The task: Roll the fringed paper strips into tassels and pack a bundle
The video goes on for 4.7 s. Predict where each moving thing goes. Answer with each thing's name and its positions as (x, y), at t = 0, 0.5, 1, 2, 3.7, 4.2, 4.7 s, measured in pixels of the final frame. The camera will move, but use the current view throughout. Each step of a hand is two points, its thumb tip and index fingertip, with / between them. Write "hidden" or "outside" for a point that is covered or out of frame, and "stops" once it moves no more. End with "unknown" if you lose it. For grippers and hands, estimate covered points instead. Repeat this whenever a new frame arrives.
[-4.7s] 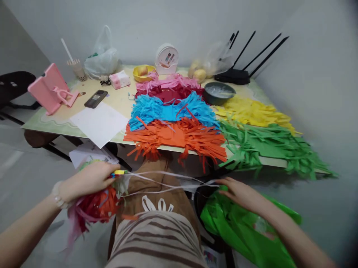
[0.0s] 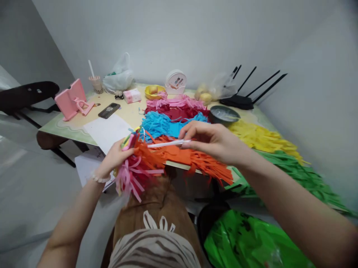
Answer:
multicolored paper tassel bundle: (137, 164) (151, 168) (151, 168) (136, 131) (134, 128) stops
thin white ribbon: (166, 144) (160, 146) (158, 152) hidden hidden hidden hidden
white printed cardboard envelope: (89, 167) (89, 167) (89, 167) (89, 167) (78, 174) (96, 173) (125, 171)
left hand: (138, 149)/(135, 147) (147, 156)/(149, 146) (159, 163)/(159, 149) (137, 122)/(135, 120) (73, 184)/(70, 186) unknown
right hand: (178, 148)/(184, 149) (167, 145)/(167, 148) (158, 146)/(161, 148) (165, 133)/(163, 129) unknown

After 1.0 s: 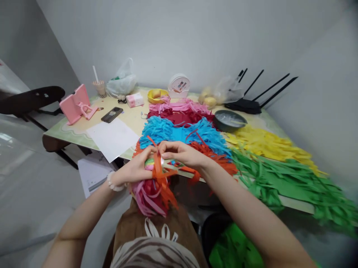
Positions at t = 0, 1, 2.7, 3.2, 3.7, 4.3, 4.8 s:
multicolored paper tassel bundle: (152, 179) (138, 136) (137, 133) stops
white printed cardboard envelope: (94, 175) (94, 175) (80, 178) (98, 178) (126, 178) (170, 194) (166, 196)
left hand: (160, 172)/(161, 157) (140, 126)/(138, 125) (75, 188)/(72, 190) unknown
right hand: (160, 156)/(163, 157) (168, 140)/(166, 135) unknown

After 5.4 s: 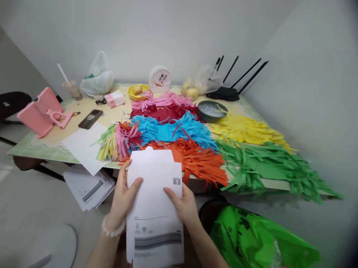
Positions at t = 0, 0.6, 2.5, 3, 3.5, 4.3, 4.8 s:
white printed cardboard envelope: (155, 208) (157, 215) (156, 189) (164, 208) (173, 232) (151, 213) (158, 207)
left hand: (141, 176)/(131, 160) (139, 178)/(128, 178) unknown
right hand: (165, 185)/(165, 180) (170, 199)/(161, 191) (167, 197)/(167, 199) unknown

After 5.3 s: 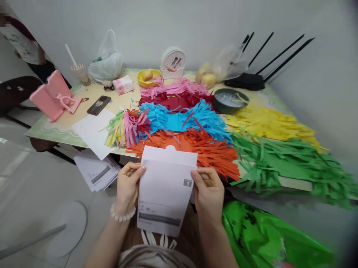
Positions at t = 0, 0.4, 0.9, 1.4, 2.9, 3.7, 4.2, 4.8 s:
white printed cardboard envelope: (166, 191) (165, 192) (166, 194) (164, 213) (166, 213) (168, 209) (177, 205) (159, 195)
left hand: (146, 167)/(139, 170) (146, 168)/(141, 163) (145, 167)/(143, 165) (146, 169)/(149, 167) (166, 176)/(165, 175) (168, 172)/(172, 170) (184, 204)/(178, 201) (154, 160)/(149, 172)
right hand: (191, 171)/(195, 173) (189, 174)/(193, 169) (190, 174)/(193, 172) (186, 171)/(177, 171) (181, 177)/(172, 178) (185, 177)/(177, 175) (194, 176)/(189, 170) (190, 183)/(182, 186)

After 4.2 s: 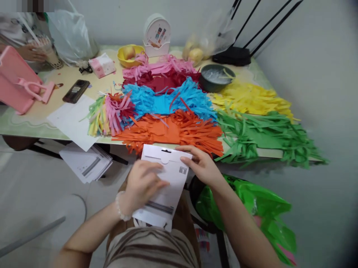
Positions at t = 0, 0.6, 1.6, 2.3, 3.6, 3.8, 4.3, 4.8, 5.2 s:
white printed cardboard envelope: (163, 186) (145, 179) (133, 178) (134, 179) (137, 182) (136, 180) (140, 183) (99, 187) (57, 181)
left hand: (169, 184)/(164, 183) (136, 146)/(133, 159) (140, 156)/(133, 158) (139, 155)/(133, 162) (142, 159)/(134, 168) (142, 158)/(136, 164) (148, 162)/(143, 168) (94, 177)/(100, 180) (84, 165)/(88, 168)
right hand: (180, 157)/(175, 152) (175, 164)/(168, 168) (157, 167)/(160, 164) (161, 171)/(158, 165) (159, 175)/(156, 169) (159, 172)/(156, 168) (151, 171)/(153, 178) (112, 178)/(113, 185) (94, 146)/(86, 145)

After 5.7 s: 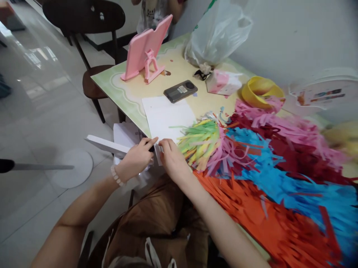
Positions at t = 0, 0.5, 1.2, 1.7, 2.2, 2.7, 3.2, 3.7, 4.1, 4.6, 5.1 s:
multicolored paper tassel bundle: (213, 145) (213, 145) (213, 145) (213, 145) (213, 145) (213, 145) (213, 145) (208, 143) (240, 163) (207, 197) (197, 187)
white printed cardboard envelope: (115, 147) (114, 149) (111, 152) (137, 202) (197, 258) (166, 244) (142, 128) (138, 120) (157, 130) (163, 124) (169, 125)
left hand: (153, 159)/(149, 160) (154, 158)/(150, 160) (155, 157)/(152, 159) (124, 173)/(125, 168) (183, 221)/(179, 206) (137, 197)/(132, 180) (123, 130)/(130, 125) (125, 121)/(122, 112) (151, 135)/(142, 119) (157, 148)/(163, 140) (169, 151)/(168, 145)
right hand: (164, 152)/(155, 146) (165, 154)/(157, 147) (163, 155)/(158, 148) (191, 196)/(203, 177) (210, 238)/(228, 226) (188, 242)/(192, 209) (166, 144)/(172, 119) (196, 137)/(197, 118) (224, 158)/(226, 124) (192, 184)/(176, 159) (181, 168)/(172, 148)

